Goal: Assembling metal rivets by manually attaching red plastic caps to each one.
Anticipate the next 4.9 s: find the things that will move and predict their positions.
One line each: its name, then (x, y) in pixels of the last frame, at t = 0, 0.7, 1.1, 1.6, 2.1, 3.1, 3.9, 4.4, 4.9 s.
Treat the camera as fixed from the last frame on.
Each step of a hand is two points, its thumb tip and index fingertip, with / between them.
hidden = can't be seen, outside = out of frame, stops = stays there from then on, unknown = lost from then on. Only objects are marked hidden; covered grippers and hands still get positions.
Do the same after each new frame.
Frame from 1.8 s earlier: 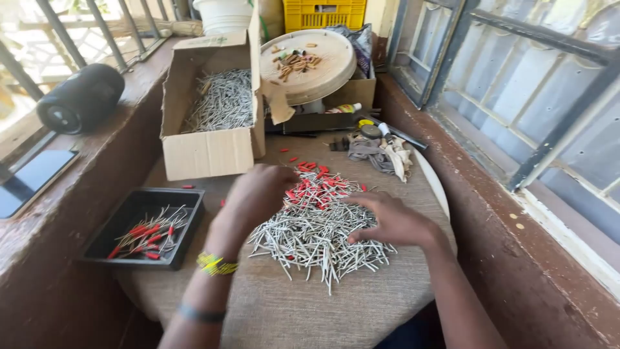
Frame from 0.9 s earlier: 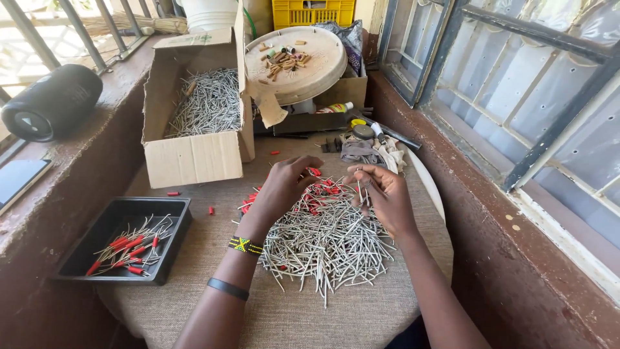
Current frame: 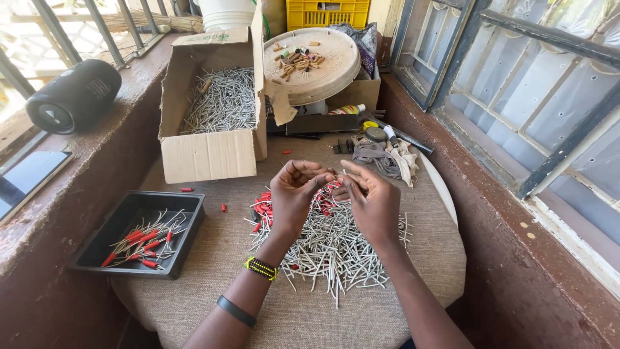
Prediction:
red plastic cap: (332, 177) (326, 177) (323, 175) (326, 182) (315, 171) stops
thin grey metal rivet: (342, 176) (334, 188) (331, 184) (333, 187) (311, 165) (312, 167) (333, 174) stops
left hand: (334, 177)/(321, 167) (324, 174)/(314, 167) (319, 170)/(302, 167) (328, 176)/(314, 168) (311, 169)/(304, 159) stops
right hand: (345, 179)/(344, 162) (340, 183)/(338, 151) (337, 192)/(332, 175) (336, 186)/(336, 166) (351, 181)/(339, 196) (345, 196)/(325, 177) (348, 182)/(355, 172) (349, 187)/(353, 176) (348, 188)/(353, 178)

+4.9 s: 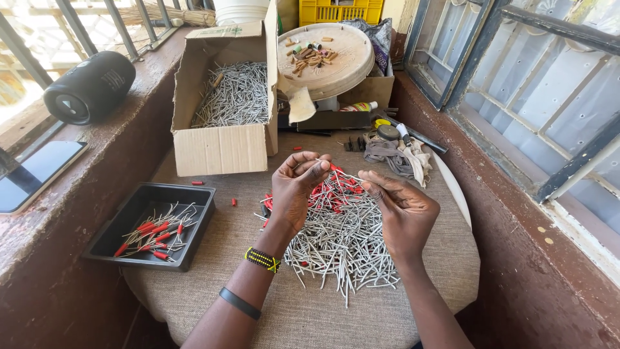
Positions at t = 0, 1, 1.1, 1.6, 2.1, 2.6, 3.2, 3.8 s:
red plastic cap: (333, 168) (340, 175) (342, 177) (340, 177) (323, 165) (319, 164) (334, 168) (335, 170)
thin grey metal rivet: (347, 175) (337, 170) (338, 171) (337, 174) (318, 161) (314, 159) (330, 165) (329, 166)
thin grey metal rivet: hidden hidden hidden hidden hidden (344, 201) (354, 173) (351, 175)
left hand: (327, 165)/(317, 155) (342, 172)/(337, 155) (345, 173)/(340, 156) (339, 171)/(336, 158) (323, 161)/(318, 150) (317, 160)/(314, 149) (326, 166)/(321, 154) (331, 166)/(326, 154)
right hand: (363, 186)/(369, 176) (354, 191)/(344, 190) (354, 189)/(345, 189) (350, 193)/(347, 186) (332, 227)/(332, 225) (351, 194)/(352, 190) (355, 177)/(362, 172) (360, 180)/(362, 176)

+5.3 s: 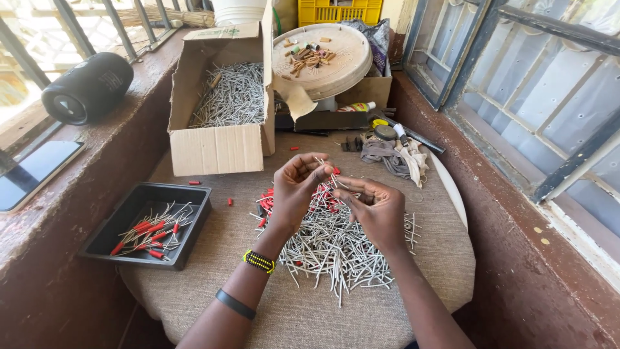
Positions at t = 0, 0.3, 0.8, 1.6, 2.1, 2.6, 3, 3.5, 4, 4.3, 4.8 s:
red plastic cap: (329, 171) (325, 170) (333, 177) (270, 160) hidden hidden hidden hidden hidden hidden hidden
thin grey metal rivet: (325, 166) (321, 168) (329, 172) (265, 156) hidden hidden hidden hidden hidden hidden hidden
thin grey metal rivet: (336, 181) (333, 177) (338, 184) (285, 171) hidden hidden hidden hidden hidden hidden hidden
left hand: (333, 169)/(327, 154) (327, 165)/(318, 156) (337, 171)/(330, 160) (270, 158)/(262, 142) (172, 176)/(169, 158) (274, 196)/(283, 191) (283, 199)/(285, 196) (324, 171)/(330, 161) (327, 173)/(325, 166) (329, 176)/(329, 170) (328, 178)/(328, 172)
right hand: (337, 195)/(340, 182) (337, 191)/(340, 177) (343, 189)/(341, 184) (365, 178)/(359, 177) (347, 183)/(341, 186) (315, 241)/(312, 220) (341, 191)/(339, 195) (342, 198)/(345, 188) (332, 210)/(333, 205) (345, 210)/(337, 208) (345, 229)/(345, 223)

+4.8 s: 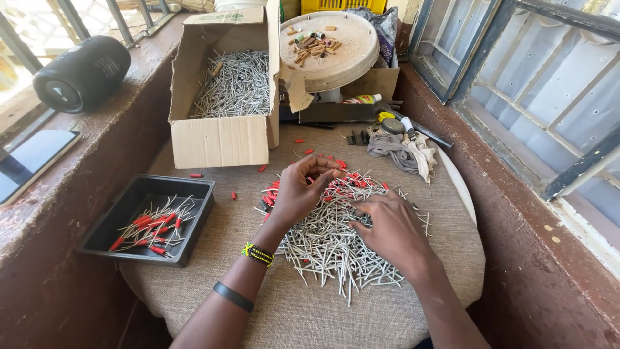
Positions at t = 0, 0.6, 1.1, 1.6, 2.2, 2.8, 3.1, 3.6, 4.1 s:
red plastic cap: (340, 168) (337, 168) (337, 169) (335, 167) (334, 165) (335, 164) (334, 164) (327, 161) (329, 161)
thin grey metal rivet: hidden hidden hidden hidden hidden hidden (367, 189) (352, 162) (360, 174)
left hand: (340, 173)/(340, 166) (335, 168)/(335, 162) (338, 171)/(338, 166) (333, 165)/(332, 160) (333, 164)/(331, 158) (333, 165)/(332, 160) (332, 165)/(332, 159) (325, 156)/(326, 152) (327, 157)/(330, 150)
right hand: (356, 225)/(356, 219) (365, 197)/(361, 186) (366, 239)/(348, 208) (372, 211)/(363, 203) (353, 213)/(340, 209) (356, 213)/(354, 205) (363, 196)/(361, 188) (355, 161)/(345, 163) (356, 177)/(342, 170)

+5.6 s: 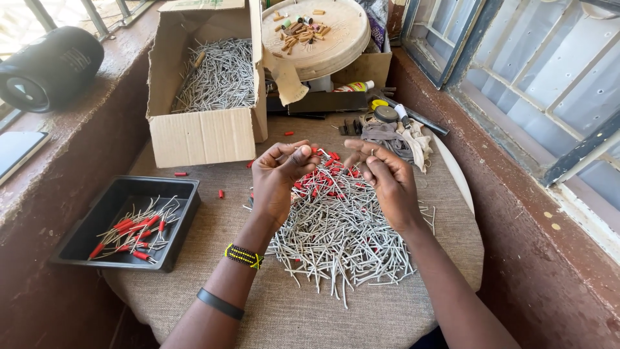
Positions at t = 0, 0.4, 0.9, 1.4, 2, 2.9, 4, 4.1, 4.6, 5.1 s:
red plastic cap: (314, 152) (316, 151) (323, 156) (319, 154) (321, 154) (327, 159) (316, 154) stops
thin grey metal rivet: (371, 157) (364, 158) (347, 156) (336, 162) (337, 159) (325, 158) (304, 151) stops
left hand: (308, 149)/(308, 144) (311, 151)/(308, 153) (319, 156)/(315, 158) (313, 151)/(309, 157) (315, 151)/(309, 158) (329, 157)/(322, 142) (316, 153)/(310, 150) (317, 153)/(311, 151) (318, 154)/(312, 152) (313, 151)/(310, 149)
right hand: (368, 158)/(347, 140) (366, 155)/(364, 151) (360, 158)/(366, 156) (354, 170)/(364, 173) (351, 165)/(357, 169) (338, 167)/(343, 169) (343, 213)/(342, 212) (343, 212)/(344, 210) (341, 210)/(340, 206) (355, 168)/(354, 159)

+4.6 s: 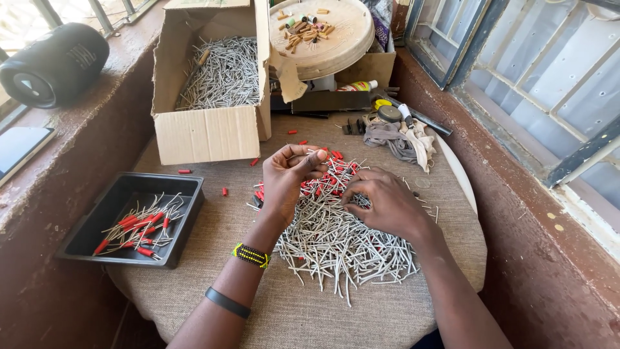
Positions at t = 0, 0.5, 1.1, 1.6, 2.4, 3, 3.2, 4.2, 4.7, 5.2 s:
red plastic cap: (325, 154) (323, 154) (335, 160) (334, 156) (338, 158) (330, 154) (327, 152) (337, 158) (337, 154) (331, 158)
thin grey metal rivet: (313, 150) (312, 149) (327, 155) (324, 152) (330, 155) (322, 150) (322, 149) (329, 155) (331, 151) (326, 154)
thin grey metal rivet: hidden (364, 160) (347, 166) (348, 162) (349, 165) (347, 157) (341, 164) (351, 163) (352, 164) (346, 169)
left hand: (324, 153)/(318, 150) (319, 149)/(316, 148) (331, 157)/(326, 156) (332, 155)/(326, 156) (338, 157)/(331, 152) (329, 148)/(323, 154) (324, 145)/(320, 153) (337, 156)/(331, 148) (346, 162)/(340, 145) (338, 163)/(335, 150)
right hand: (346, 209)/(345, 205) (361, 167)/(360, 158) (354, 170)/(353, 163) (362, 165)/(359, 160) (357, 167)/(353, 161) (364, 165)/(359, 158) (355, 172)/(352, 167) (354, 169)/(362, 167) (354, 167)/(368, 157) (349, 171)/(345, 176)

